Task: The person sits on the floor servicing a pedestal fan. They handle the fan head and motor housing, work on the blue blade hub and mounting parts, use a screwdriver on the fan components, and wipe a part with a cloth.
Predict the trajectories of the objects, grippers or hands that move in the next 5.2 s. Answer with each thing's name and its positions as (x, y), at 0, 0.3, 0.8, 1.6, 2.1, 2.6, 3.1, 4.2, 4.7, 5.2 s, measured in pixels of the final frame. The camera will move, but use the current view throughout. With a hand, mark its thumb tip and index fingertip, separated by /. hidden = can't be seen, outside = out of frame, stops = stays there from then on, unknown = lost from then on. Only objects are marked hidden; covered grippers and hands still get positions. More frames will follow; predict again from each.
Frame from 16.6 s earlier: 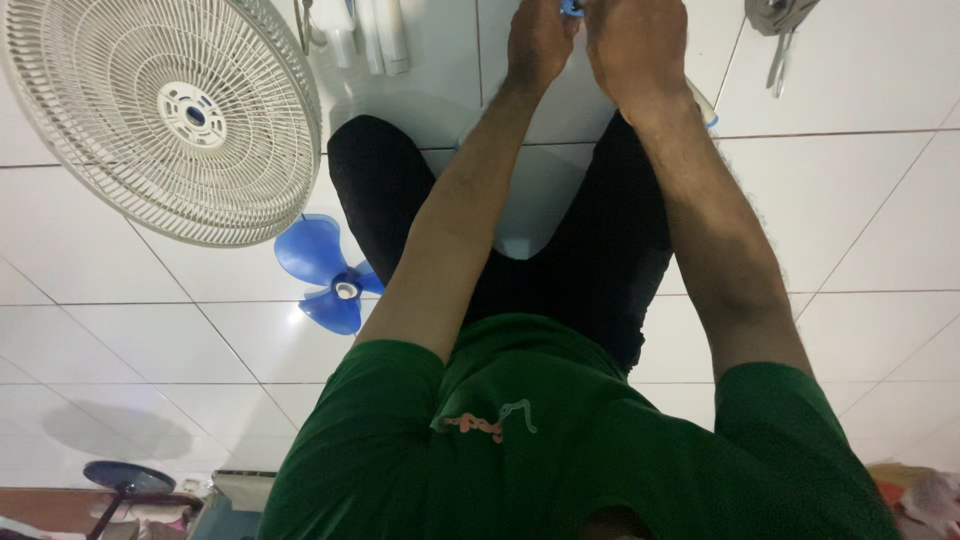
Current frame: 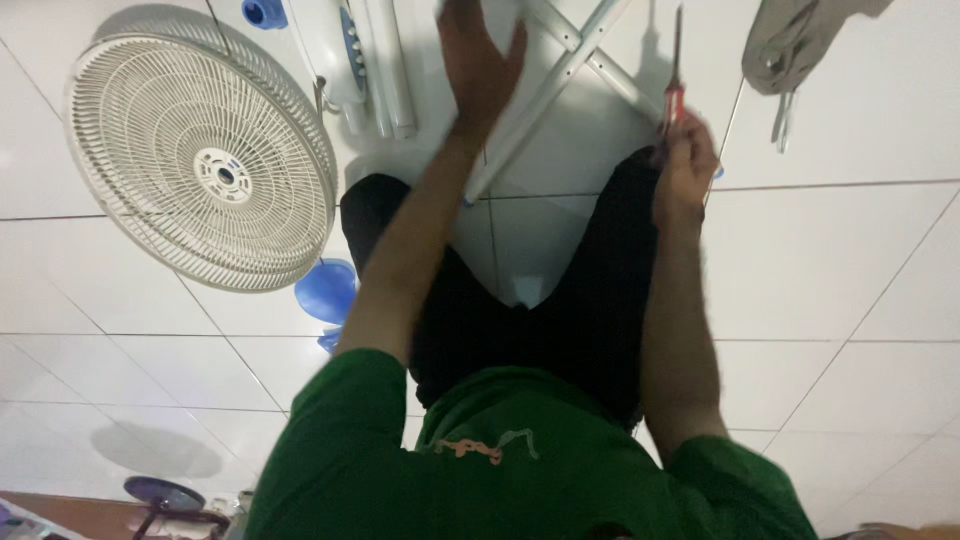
red-handled screwdriver: (675, 98) (754, 50) (781, 43) (716, 30) stops
white base bar with screw holes: (582, 48) (582, 48) (580, 39) (581, 43) (565, 31) (473, 31) (482, 9) (462, 16) stops
white notched base bar: (597, 58) (597, 58) (597, 58) (598, 57) (599, 38) (723, 38) (563, 12) (510, 23) (506, 28) (499, 19)
gray cloth: (792, 40) (792, 40) (792, 40) (792, 40) (792, 40) (792, 40) (792, 40) (792, 40) (792, 40) (865, 5)
left hand: (522, 15)/outside (556, 129)/(522, 91) (541, 113)/(532, 86) (547, 119)/(540, 94) (534, 132)/(522, 110) (495, 101)/(480, 79) (501, 58)/(478, 39) (505, 103)/(473, 78) (531, 149)/(506, 121) (529, 146)/(509, 128)
right hand: (679, 127)/(669, 115) (742, 51)/(748, 39) (766, 27)/(783, 26) (620, 98)/(647, 73) (644, 91)/(652, 77) (712, 77)/(714, 66) (554, 46)/(572, 44) unknown

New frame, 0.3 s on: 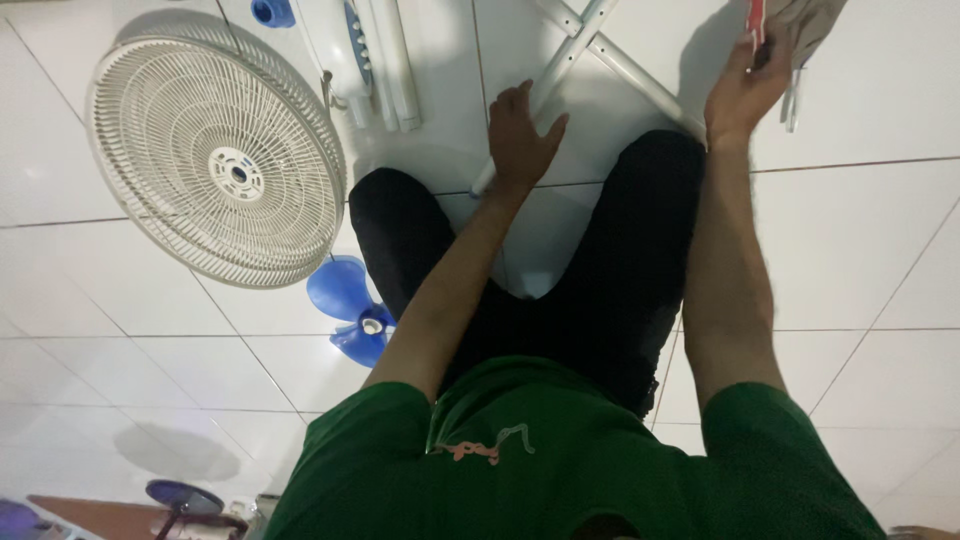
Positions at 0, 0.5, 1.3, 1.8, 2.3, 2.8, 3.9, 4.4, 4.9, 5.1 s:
red-handled screwdriver: (758, 21) (785, 12) (718, 3) stops
white base bar with screw holes: (585, 35) (583, 28) (584, 32) (567, 19) (475, 22) (485, 1) (464, 9) stops
white notched base bar: (602, 46) (602, 46) (602, 45) (602, 26) (728, 17) (565, 1) (513, 16) (510, 22) (502, 11) (499, 0)
gray cloth: (810, 27) (810, 27) (810, 27) (810, 27) (810, 27) (810, 27) (810, 27) (810, 27) outside outside
left hand: (562, 119)/(527, 82) (547, 105)/(536, 78) (553, 110)/(545, 86) (540, 123)/(527, 101) (500, 92)/(484, 71) (505, 51)/(481, 33) (510, 95)/(478, 72) (537, 141)/(512, 115) (535, 138)/(515, 120) (534, 125)/(523, 124)
right hand: (748, 32)/(754, 19) (773, 7)/(790, 4) (625, 86)/(653, 59) (650, 78)/(657, 63) (718, 59)/(720, 47) (557, 35)/(575, 32) unknown

